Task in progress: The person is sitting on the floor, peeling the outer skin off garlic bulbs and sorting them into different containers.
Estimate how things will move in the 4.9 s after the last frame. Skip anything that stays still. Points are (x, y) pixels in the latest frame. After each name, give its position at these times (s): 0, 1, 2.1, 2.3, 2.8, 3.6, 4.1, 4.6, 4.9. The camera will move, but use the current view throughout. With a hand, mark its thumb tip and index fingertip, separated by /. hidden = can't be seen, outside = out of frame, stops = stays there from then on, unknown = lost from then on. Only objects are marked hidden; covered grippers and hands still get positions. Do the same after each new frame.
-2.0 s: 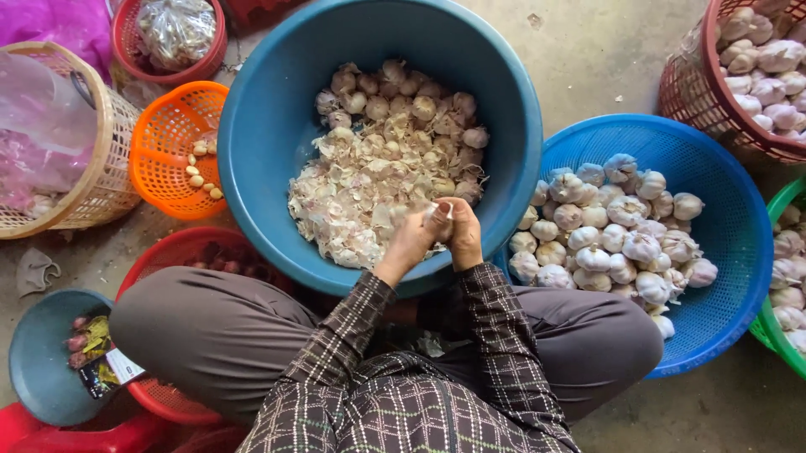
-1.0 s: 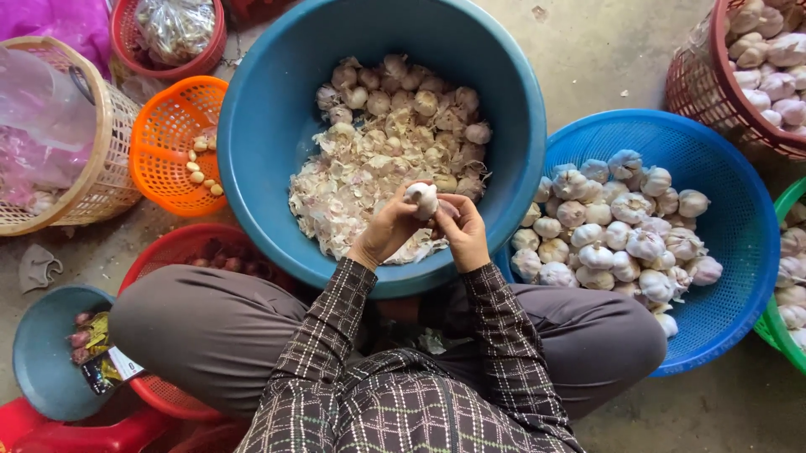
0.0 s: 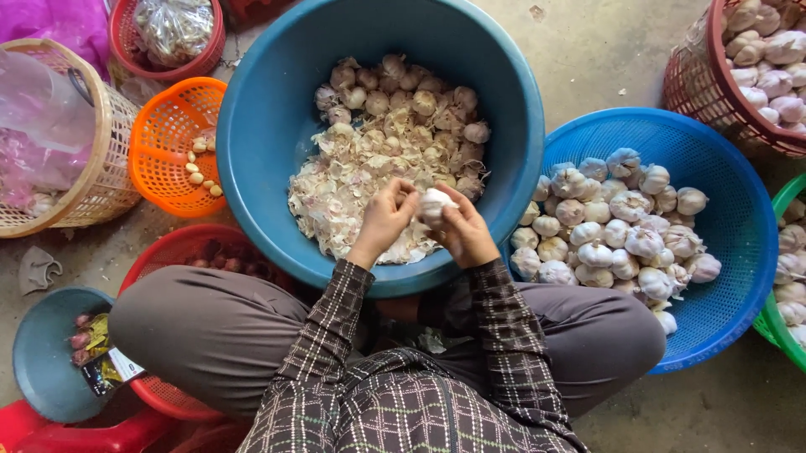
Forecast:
white garlic bulb: hidden (433, 187) (440, 198) (443, 194) (735, 92) hidden hidden hidden hidden
white garlic bulb: hidden hidden hidden hidden hidden (448, 194) (446, 204) (601, 177) hidden
left hand: (416, 196)/(419, 193) (439, 177)/(440, 186) (428, 199)/(435, 171) (432, 202)/(435, 172) (440, 197)/(444, 184) (436, 170)/(445, 189) (430, 195)/(437, 201) (447, 231)/(452, 223) (446, 240)/(460, 216)
right hand: (452, 204)/(447, 181) (457, 209)/(463, 189) (461, 203)/(454, 201) (440, 214)/(451, 190) (713, 134)/(698, 110) (458, 200)/(461, 187) (463, 200)/(453, 180) (632, 181)/(622, 167) (762, 256)/(748, 205)

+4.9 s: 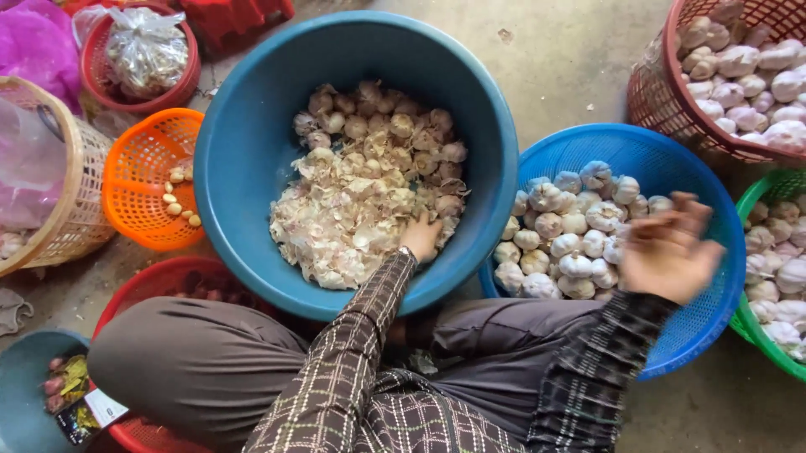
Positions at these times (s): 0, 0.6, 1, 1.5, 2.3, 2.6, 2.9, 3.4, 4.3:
left hand: (428, 248)/(440, 224) (405, 193)/(422, 201) (404, 204)/(416, 196) (413, 213)/(417, 193) (413, 223)/(408, 200) (425, 221)/(419, 211) (403, 210)/(405, 184) (417, 215)/(416, 195) (421, 238)/(414, 191)
right hand: (723, 249)/(706, 202) (438, 211)/(431, 204) (431, 218)/(430, 197) (427, 210)/(416, 201) (441, 208)/(416, 207) (434, 210)/(419, 226) (441, 202)/(429, 200) (449, 205)/(439, 214) (421, 231)/(432, 185)

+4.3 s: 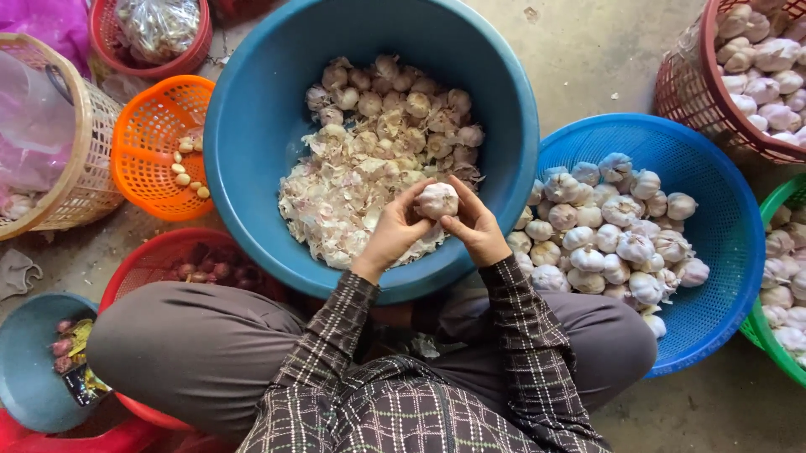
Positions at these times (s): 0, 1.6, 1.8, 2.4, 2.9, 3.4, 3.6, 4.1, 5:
white garlic bulb: hidden (472, 176) (465, 178) (434, 192) (433, 208) (436, 210) (434, 195) (433, 193) hidden
left hand: (437, 226)/(433, 178) (467, 182)/(468, 154) (448, 180)/(456, 153) (430, 198)/(429, 171) (430, 198)/(437, 188) (430, 195)/(438, 187) (421, 189)/(428, 172) (421, 196)/(421, 176) (417, 174)/(406, 153)
right hand: (438, 220)/(452, 174) (691, 136)/(689, 123) (499, 180)/(498, 159) (444, 202)/(445, 172) (434, 212)/(437, 198) (475, 185)/(485, 183) (465, 187)/(456, 183) (453, 196)/(440, 182) (466, 187)/(447, 181)

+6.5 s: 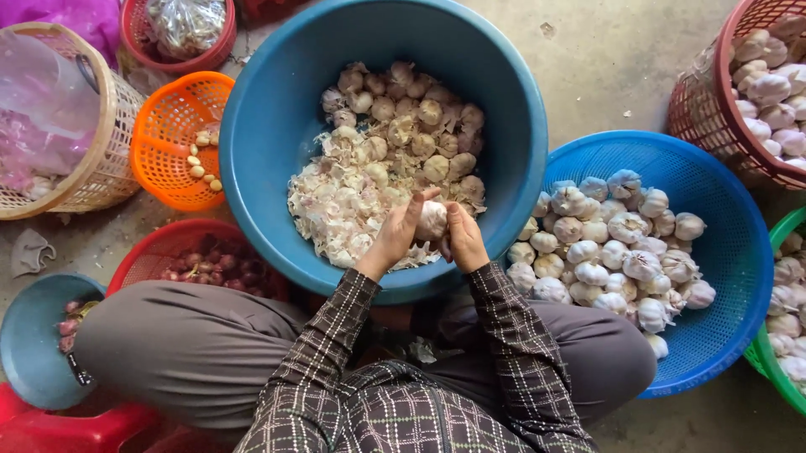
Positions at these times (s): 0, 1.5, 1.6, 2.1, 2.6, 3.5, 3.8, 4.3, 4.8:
white garlic bulb: (431, 219) (435, 206) (439, 211) (440, 217) (431, 205) (519, 180) hidden hidden hidden
white garlic bulb: (436, 167) (436, 167) (436, 167) (436, 167) (436, 167) (436, 167) (436, 167) (429, 172) (450, 205)
left hand: (421, 195)/(445, 191) (419, 201)/(425, 186) (420, 206)/(430, 190) (431, 220)/(432, 176) (417, 198)/(428, 183) (415, 181)/(420, 173) (424, 155)/(436, 140) (429, 161)/(430, 175) (460, 226)/(446, 178)
right hand: (459, 206)/(432, 208) (463, 202)/(455, 204) (466, 199)/(461, 204) (452, 203)/(450, 207) (445, 213)/(440, 232) (561, 171)/(523, 168) (658, 160)/(635, 135) (450, 192)/(455, 176) (465, 182)/(445, 191)

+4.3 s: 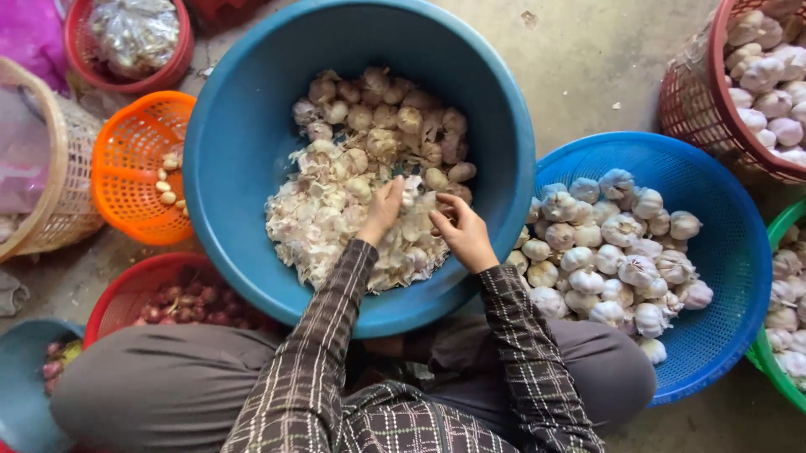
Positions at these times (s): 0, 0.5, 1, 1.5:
white garlic bulb: (408, 190) (425, 239) (418, 253) (431, 249)
left hand: (407, 179)/(410, 190) (438, 260)/(420, 209) (395, 231)/(425, 235) (413, 267)/(430, 222)
right hand: (430, 213)/(435, 194) (443, 209)/(423, 217) (441, 223)/(422, 241) (451, 223)/(429, 229)

